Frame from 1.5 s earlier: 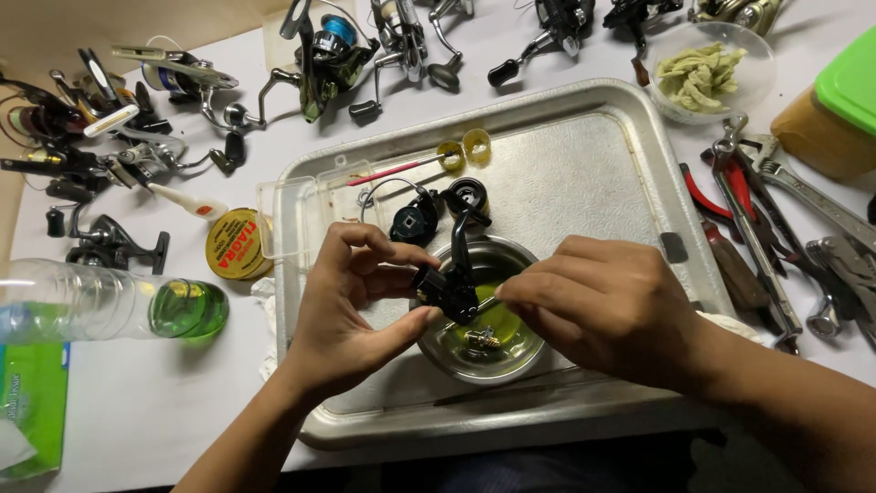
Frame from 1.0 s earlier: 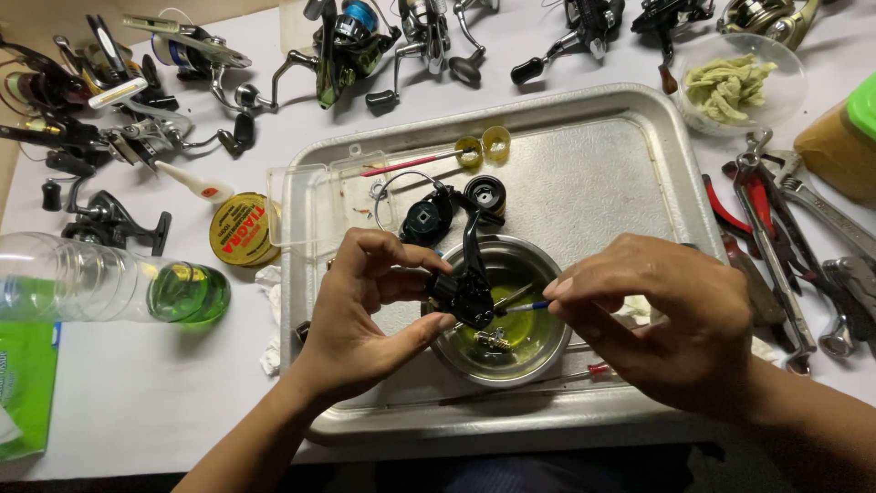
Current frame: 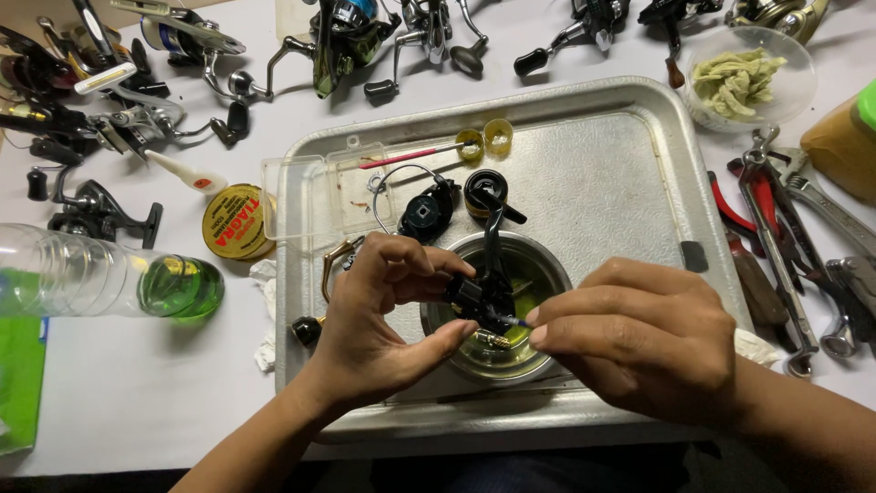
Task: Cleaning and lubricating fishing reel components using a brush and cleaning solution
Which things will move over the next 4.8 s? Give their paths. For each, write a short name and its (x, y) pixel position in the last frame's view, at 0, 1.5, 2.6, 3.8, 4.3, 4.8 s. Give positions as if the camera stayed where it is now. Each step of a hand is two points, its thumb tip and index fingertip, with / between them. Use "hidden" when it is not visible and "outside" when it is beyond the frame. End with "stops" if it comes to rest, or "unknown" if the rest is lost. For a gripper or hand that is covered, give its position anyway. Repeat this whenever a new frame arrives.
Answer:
black fishing reel body: (487, 294) (479, 289) (484, 311) (482, 302) (526, 280) (511, 296)
blue-handled small brush: (523, 323) (553, 281) (490, 276) stops
left hand: (474, 327)/(423, 274) (456, 365)/(461, 372) (467, 360)/(487, 298) (355, 305)/(357, 276) (338, 309)/(340, 284) (327, 302)/(328, 281)
right hand: (547, 339)/(538, 329) (575, 288)/(553, 243) (573, 383)/(545, 347) (556, 371)/(557, 347) (595, 292)/(604, 274) (592, 315)/(616, 303)

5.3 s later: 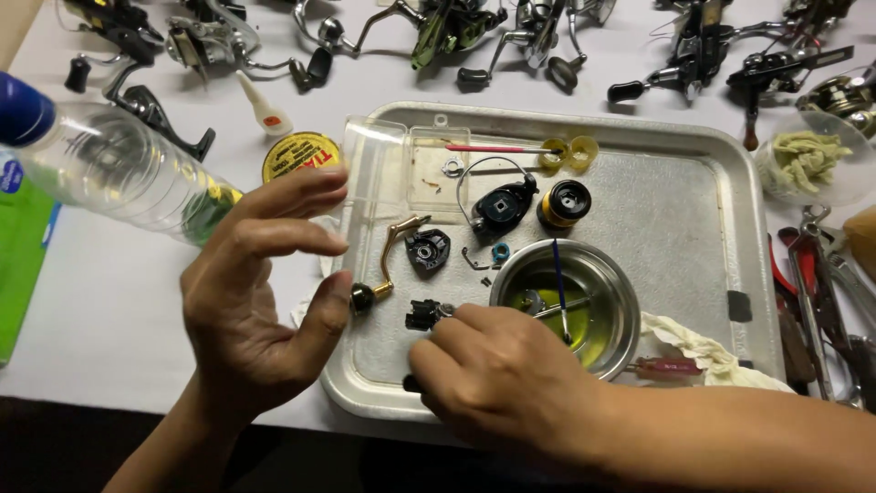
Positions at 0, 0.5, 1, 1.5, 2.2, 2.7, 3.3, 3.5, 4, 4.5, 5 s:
black fishing reel body: (438, 316) (458, 295) (503, 287) stops
crumpled white tissue: (705, 356) (705, 356) (705, 356) (747, 334) (729, 308) (755, 283) (761, 289) (774, 274) (785, 241) (762, 232) (692, 254)
left hand: (341, 268)/(335, 243) (357, 276)/(332, 247) (366, 292)/(349, 256) (551, 310)/(582, 263) (723, 281)/(685, 286) (701, 250)/(681, 217) (713, 304)/(728, 255) (715, 253)/(719, 242) (747, 230)/(742, 219) (695, 199)/(698, 175) (610, 228)/(645, 256)
right hand: (431, 344)/(456, 376) (408, 346)/(414, 357) (547, 352)/(547, 332) (750, 335)/(760, 346) (772, 327)/(765, 351) (857, 308)/(845, 328) (768, 307)/(799, 302) (821, 295)/(840, 284) (803, 232)/(839, 244) (824, 227)/(850, 225) (784, 277)/(756, 256)

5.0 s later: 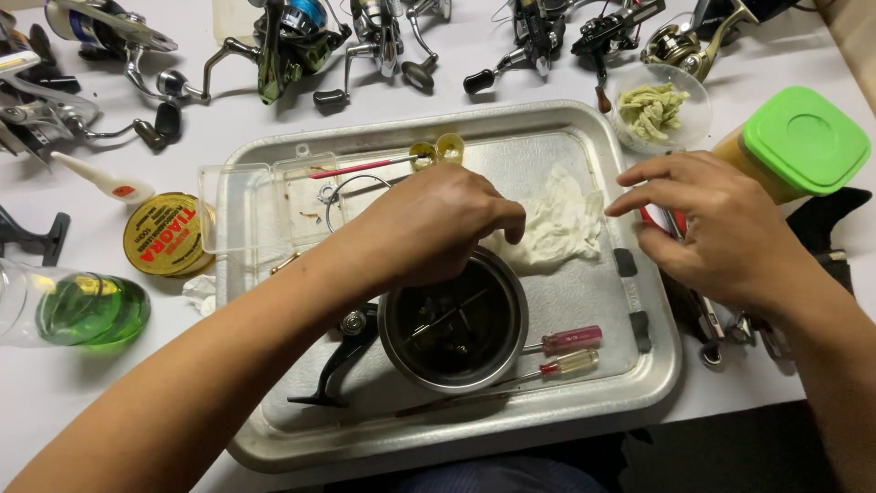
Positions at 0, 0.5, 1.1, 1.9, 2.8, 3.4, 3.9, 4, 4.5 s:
blue-handled small brush: (461, 314) (461, 314) (461, 314) (499, 290) (476, 295) (425, 259) (441, 280) (438, 276) (439, 272)
crumpled white tissue: (561, 223) (534, 228) (498, 215) stops
thin steel reel shaft: (449, 314) (449, 314) (449, 314) hidden (431, 317) (423, 305) (420, 315) (423, 311) (435, 314)
left hand: (473, 218)/(513, 237) (445, 200)/(471, 214) (330, 300)/(378, 289) (483, 286)/(469, 290) (435, 290)/(441, 283) (422, 277)/(425, 270) (412, 291)/(421, 284) (408, 285)/(419, 274) (424, 271)/(416, 255)
right hand: (641, 226)/(613, 212) (540, 262)/(525, 237) (471, 288)/(471, 270) (527, 292)/(536, 278) (504, 303)/(507, 293) (482, 263)/(487, 254) (481, 278)/(488, 270) (487, 267)/(499, 258) (506, 268)/(519, 249)

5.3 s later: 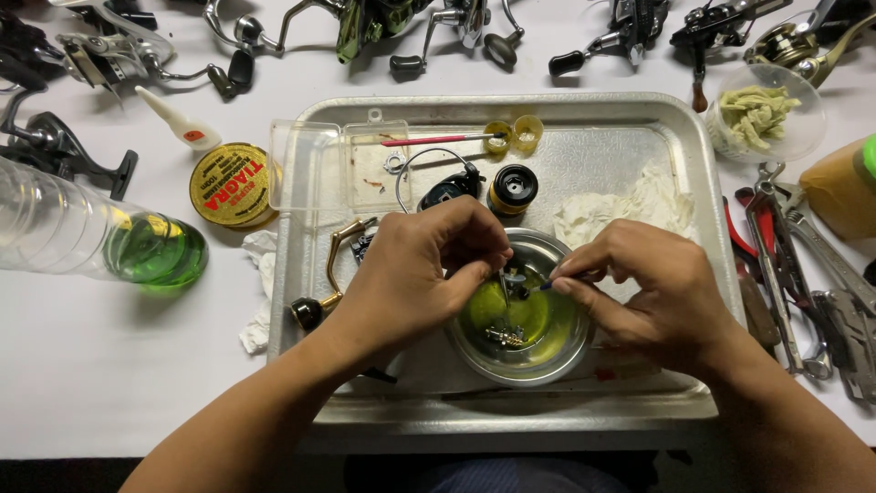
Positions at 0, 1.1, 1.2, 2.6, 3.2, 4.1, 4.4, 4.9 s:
blue-handled small brush: (561, 282) (553, 292) (556, 288) (572, 269) (568, 281) (564, 301) (567, 282) (573, 285)
left hand: (488, 266)/(503, 252) (492, 269)/(501, 263) (492, 270)/(502, 263) (479, 271)/(505, 257) (488, 272)/(508, 255) (494, 271)/(500, 258) (492, 271)/(498, 256) (506, 273)/(495, 259)
right hand: (557, 283)/(564, 276) (550, 305)/(561, 295) (554, 301)/(568, 291) (585, 281)/(607, 266) (575, 290)/(589, 276) (559, 299)/(566, 296) (575, 293)/(589, 280) (576, 297)/(602, 288)

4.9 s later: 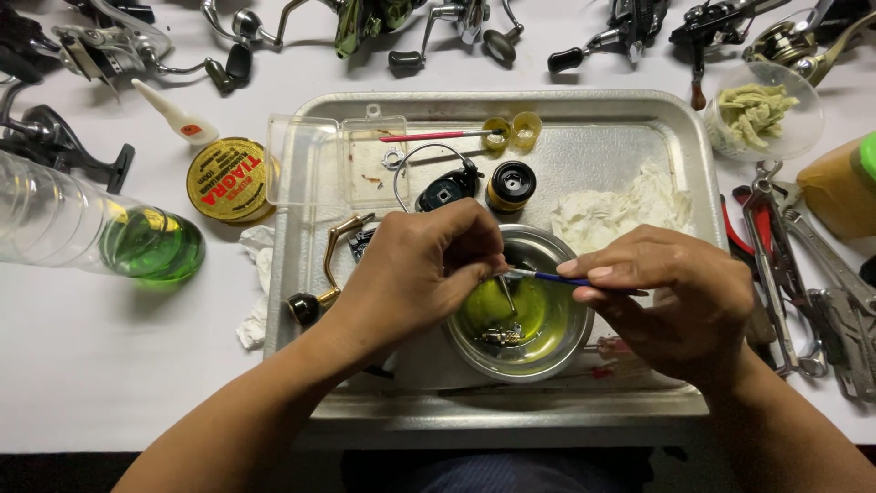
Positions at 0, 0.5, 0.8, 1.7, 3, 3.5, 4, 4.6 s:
blue-handled small brush: (571, 281) (576, 281) (576, 280) (569, 291) (588, 322) (578, 354) (616, 344) (624, 293)
thin steel reel shaft: (506, 292) (505, 292) (509, 292) (532, 316) (531, 237) (660, 202) (608, 216) (608, 216)
left hand: (504, 268)/(494, 254) (470, 265)/(500, 256) (470, 268)/(503, 254) (506, 283)/(506, 264) (517, 222)/(510, 214) (614, 171)/(641, 173) (564, 214)/(590, 193) (519, 292)/(509, 301)
right hand: (574, 293)/(600, 284) (582, 293)/(607, 288) (579, 292)/(606, 286) (572, 294)/(595, 289) (590, 339)/(609, 335) (576, 371)/(594, 368) (615, 355)/(628, 349) (623, 293)/(641, 292)

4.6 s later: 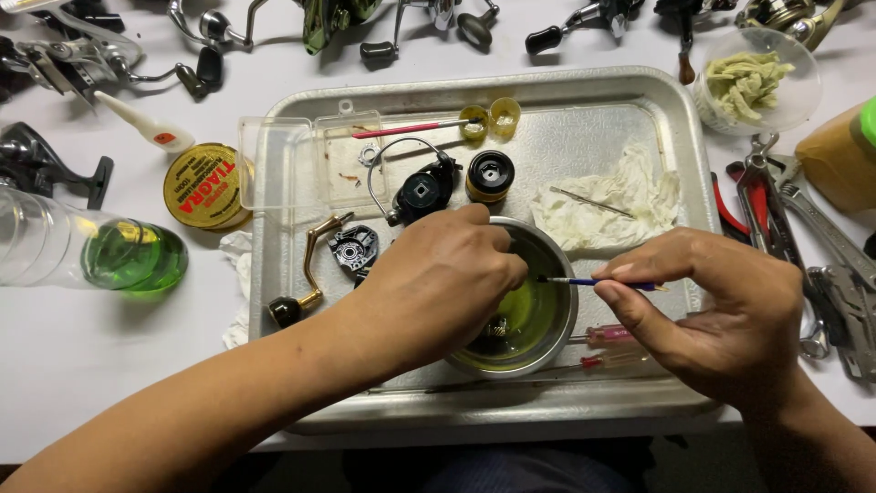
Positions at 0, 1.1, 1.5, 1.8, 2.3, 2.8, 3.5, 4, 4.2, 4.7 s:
blue-handled small brush: (598, 282) (562, 302) (571, 276) (551, 279) (556, 281) (535, 292) (550, 281) (567, 296) stops
small dark reel part: hidden hidden (499, 277) (493, 281) (491, 291) (483, 291) (486, 290) (500, 292) (494, 283) (495, 291)
left hand: (499, 284)/(488, 294) (502, 305)/(493, 311) (492, 294)/(509, 269) (489, 289)/(494, 277) (480, 301)/(489, 287) (476, 302)/(480, 284) (486, 304)/(492, 278) (493, 306)/(503, 283) (498, 307)/(505, 271) (496, 309)/(495, 284)
right hand: (598, 282)/(616, 280) (560, 307)/(572, 303) (571, 276)/(579, 272) (554, 282)/(555, 277) (571, 281)/(587, 277) (537, 290)/(547, 289) (562, 276)/(577, 271) (571, 300)/(589, 295) (557, 301)/(582, 295) (561, 299)/(591, 296)

